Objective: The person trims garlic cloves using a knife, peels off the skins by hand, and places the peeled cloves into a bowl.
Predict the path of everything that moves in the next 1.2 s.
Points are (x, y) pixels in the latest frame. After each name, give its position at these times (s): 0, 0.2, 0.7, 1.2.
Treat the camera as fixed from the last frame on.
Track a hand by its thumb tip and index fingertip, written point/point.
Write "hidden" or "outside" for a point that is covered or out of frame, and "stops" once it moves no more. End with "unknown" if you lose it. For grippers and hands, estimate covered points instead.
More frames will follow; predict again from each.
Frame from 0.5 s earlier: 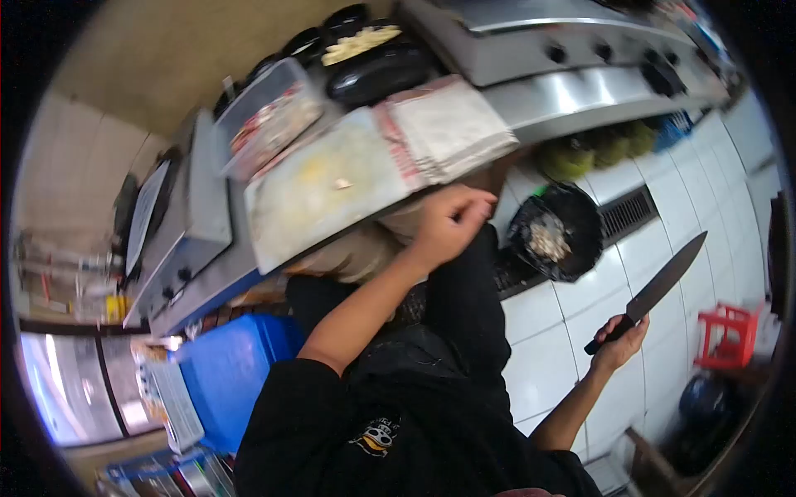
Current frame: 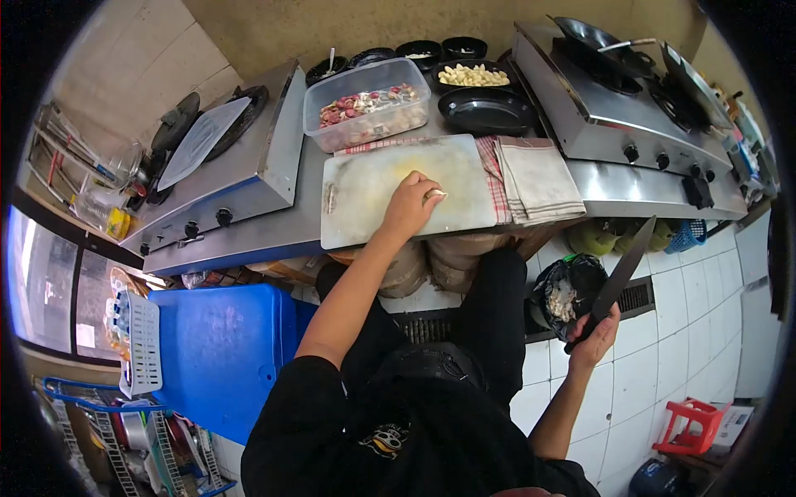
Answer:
large kitchen knife with black handle: (614, 283) (587, 274) (437, 197) (360, 280)
garlic clove: (438, 193) (422, 190) (392, 245) (381, 265)
left hand: (437, 197)/(436, 187) (425, 188)/(424, 186) (387, 255)/(401, 236) (375, 274)/(382, 271)
right hand: (610, 317)/(605, 294) (586, 312)/(579, 289) (454, 248)/(431, 241) (406, 310)/(401, 267)

